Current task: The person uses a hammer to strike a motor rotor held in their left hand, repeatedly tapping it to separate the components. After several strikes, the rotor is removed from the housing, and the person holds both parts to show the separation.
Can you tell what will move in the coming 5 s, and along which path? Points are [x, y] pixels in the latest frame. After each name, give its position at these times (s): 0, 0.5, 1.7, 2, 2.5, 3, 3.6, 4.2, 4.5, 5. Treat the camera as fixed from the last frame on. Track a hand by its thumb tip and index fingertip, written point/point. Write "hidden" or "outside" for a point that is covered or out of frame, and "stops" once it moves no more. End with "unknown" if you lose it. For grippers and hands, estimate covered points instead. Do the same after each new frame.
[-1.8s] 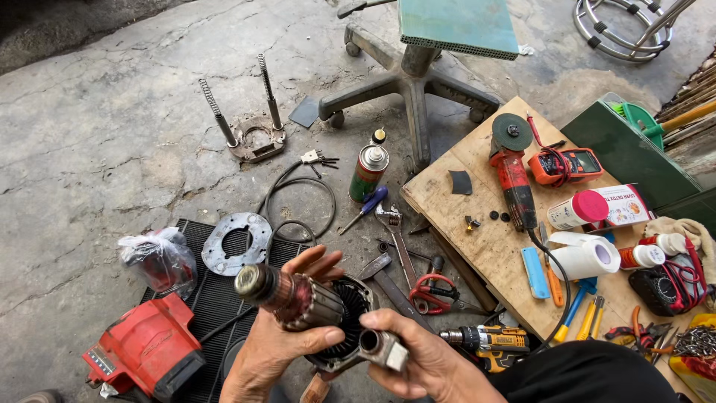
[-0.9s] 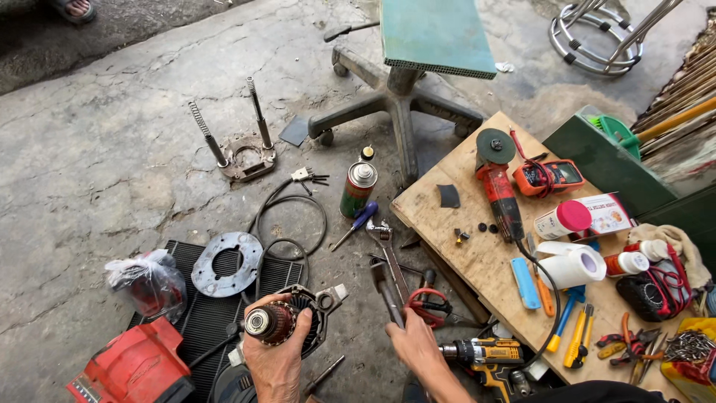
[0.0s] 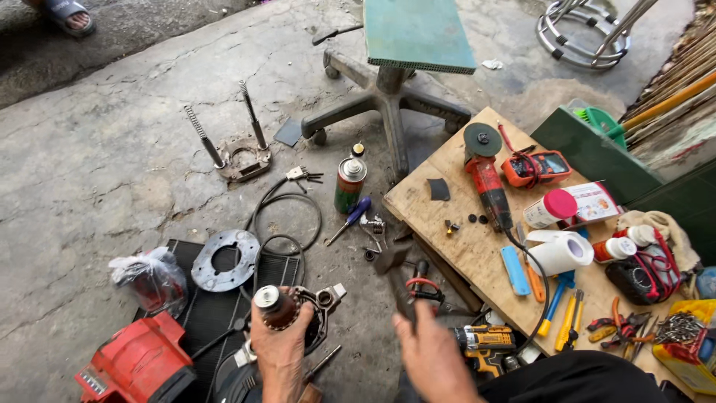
motor rotor with metal housing: [286, 312] [280, 314] [303, 332] [298, 331] [294, 332] [301, 331] [311, 336] [288, 323] [281, 315] [288, 306]
hammer with dark handle: [403, 297] [367, 322] [401, 319] [401, 319] [401, 319] [401, 319] [401, 319] [389, 306] [384, 304] [572, 331]
left hand: [309, 311]/[287, 298] [328, 316]/[317, 293] [263, 319]/[261, 323] [259, 320]/[257, 324] [253, 321]/[259, 323] [261, 318]/[266, 322] [335, 367]/[312, 287] [302, 312]/[287, 304] [300, 308]/[281, 301] [306, 296]/[282, 293]
right hand: [398, 325]/[407, 325] [369, 349]/[385, 350] [326, 378]/[337, 301] [319, 364]/[334, 308] [302, 386]/[331, 305] [302, 388]/[335, 305] [357, 307]/[318, 325] [381, 334]/[396, 313] [390, 324]/[396, 317] [457, 309]/[456, 298]

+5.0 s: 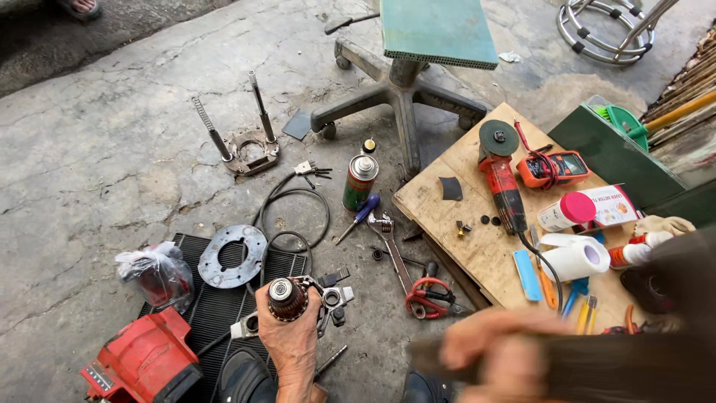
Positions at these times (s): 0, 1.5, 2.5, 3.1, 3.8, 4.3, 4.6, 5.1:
motor rotor with metal housing: [293, 305] [304, 295] [295, 335] [296, 331] [303, 330] [312, 328] [293, 319] [292, 304]
hammer with dark handle: [604, 358] [423, 283] [400, 332] [400, 332] [400, 332] [400, 332] [386, 315] [568, 236]
left hand: [311, 295]/[287, 291] [327, 293]/[307, 282] [266, 308]/[275, 318] [288, 312]/[286, 312] [303, 348]/[313, 288] [327, 323]/[314, 307] [313, 313]/[298, 304] [313, 301]/[293, 291]
right hand: [475, 324]/[473, 311] [420, 325]/[428, 324] [353, 344]/[352, 313] [339, 332]/[325, 312] [361, 306]/[312, 367] [368, 301]/[360, 319] [386, 337]/[394, 317] [491, 277]/[485, 288]

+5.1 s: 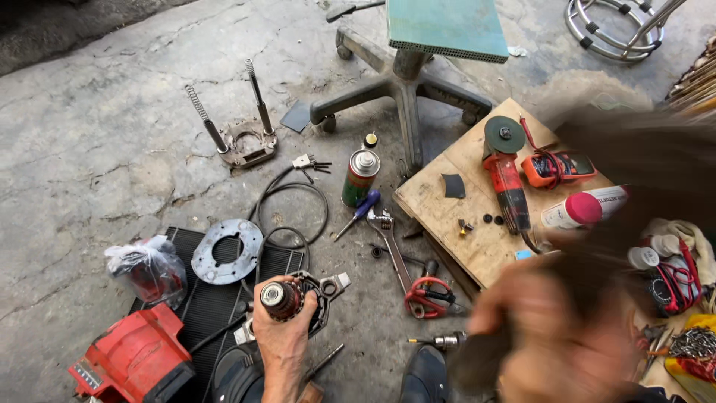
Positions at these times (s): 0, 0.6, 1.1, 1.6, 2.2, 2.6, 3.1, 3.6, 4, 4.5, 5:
motor rotor with metal housing: [291, 302] [298, 302] [317, 306] [290, 328] [291, 330] [287, 322] [292, 307] [302, 309] [291, 311] [298, 323] [295, 327]
hammer with dark handle: [599, 246] [437, 250] [396, 312] [392, 315] [393, 317] [392, 320] [579, 321] [423, 251] [397, 312] [399, 319] [417, 342]
left hand: [313, 299]/[292, 289] [320, 299]/[300, 289] [333, 305]/[316, 298] [266, 305]/[265, 318] [264, 308]/[264, 321] [286, 306]/[266, 304] [313, 300]/[290, 290] [326, 303]/[305, 295] [320, 304]/[310, 290] [294, 302]/[271, 304] [273, 306]/[273, 315]
right hand: [507, 286]/[498, 296] [424, 290]/[427, 290] [385, 343]/[401, 337] [391, 335]/[399, 318] [396, 340]/[403, 315] [388, 334]/[388, 337] [465, 332]/[446, 336] [417, 297]/[422, 297] [390, 338]/[406, 343] [402, 343]/[411, 327] [359, 342]/[354, 312]

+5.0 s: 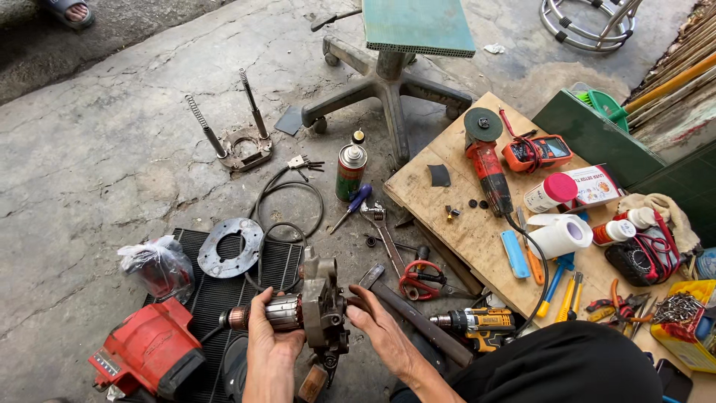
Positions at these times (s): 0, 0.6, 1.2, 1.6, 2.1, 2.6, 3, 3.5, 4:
motor rotor with metal housing: [295, 311] [288, 291] [313, 305] [301, 298] [281, 297] [276, 290] [292, 289] [285, 304] [285, 315]
hammer with dark handle: [408, 313] [408, 313] [408, 313] [382, 293] [398, 294] [366, 293] [523, 161] [393, 293] [383, 303]
left hand: [273, 293]/[274, 301] [280, 290]/[266, 286] [315, 318]/[311, 257] [322, 295]/[308, 282] [301, 285]/[282, 278] [315, 293]/[299, 280] [314, 283]/[292, 278] [285, 281]/[266, 282] [261, 293]/[260, 311]
right hand: [352, 313]/[348, 292] [332, 295]/[315, 294] [354, 280]/[320, 330] [372, 300]/[384, 298] [391, 304]/[391, 309] [367, 318]/[381, 317] [475, 205]/[471, 219] [389, 309]/[400, 313] [384, 322]/[395, 318]

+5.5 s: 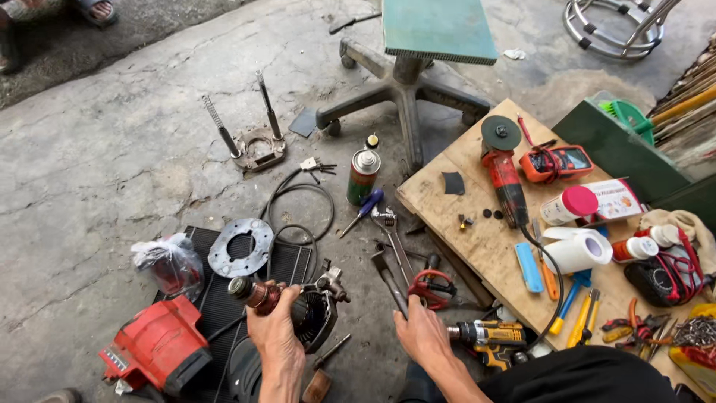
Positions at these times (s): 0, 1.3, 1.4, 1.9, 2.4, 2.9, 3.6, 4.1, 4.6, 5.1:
motor rotor with metal housing: [291, 306] [311, 310] [324, 302] [316, 307] [294, 306] [293, 308] [293, 329] [295, 327] stops
hammer with dark handle: [398, 298] [416, 324] [416, 324] [377, 277] [395, 298] [387, 304] [386, 323] [391, 327] stops
left hand: [296, 294]/[270, 291] [312, 306]/[290, 294] [328, 311]/[302, 286] [336, 302]/[320, 288] [311, 295]/[296, 289] [315, 293]/[295, 288] [275, 296]/[274, 307] [269, 299]/[275, 316] [266, 301]/[275, 315] [286, 296]/[280, 307]
right hand: [395, 320]/[408, 321] [358, 293]/[333, 301] [369, 283]/[335, 293] [376, 281]/[374, 293] [399, 317]/[406, 310] [377, 318]/[387, 321] [383, 338]/[399, 337] [388, 343]/[403, 338] stops

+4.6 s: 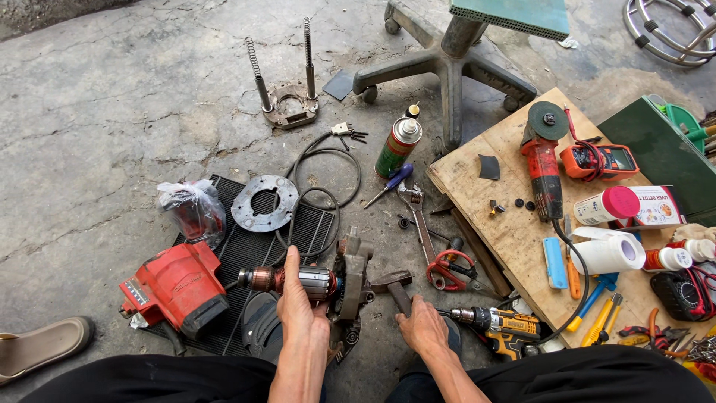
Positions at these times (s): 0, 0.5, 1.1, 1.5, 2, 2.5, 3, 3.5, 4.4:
motor rotor with metal housing: [319, 283] [320, 281] [324, 267] [326, 260] [325, 271] [331, 276] [363, 259] [376, 300] [330, 256]
hammer with dark handle: [403, 302] [403, 305] [403, 277] [585, 208] [422, 277] [428, 264] stops
left hand: [293, 256]/[297, 273] [313, 254]/[304, 265] [345, 263]/[323, 250] [347, 256]/[326, 243] [330, 259]/[313, 257] [323, 250]/[303, 251] [373, 262]/[350, 231] [412, 323]/[405, 288] [352, 255]/[335, 242]
right hand: [398, 320]/[414, 316] [398, 319]/[412, 317] [391, 298]/[396, 291] [530, 235]/[515, 254] [409, 303]/[421, 302] [397, 292]/[394, 270] [428, 260]/[388, 253] [423, 313]/[394, 298] [411, 295]/[419, 294]

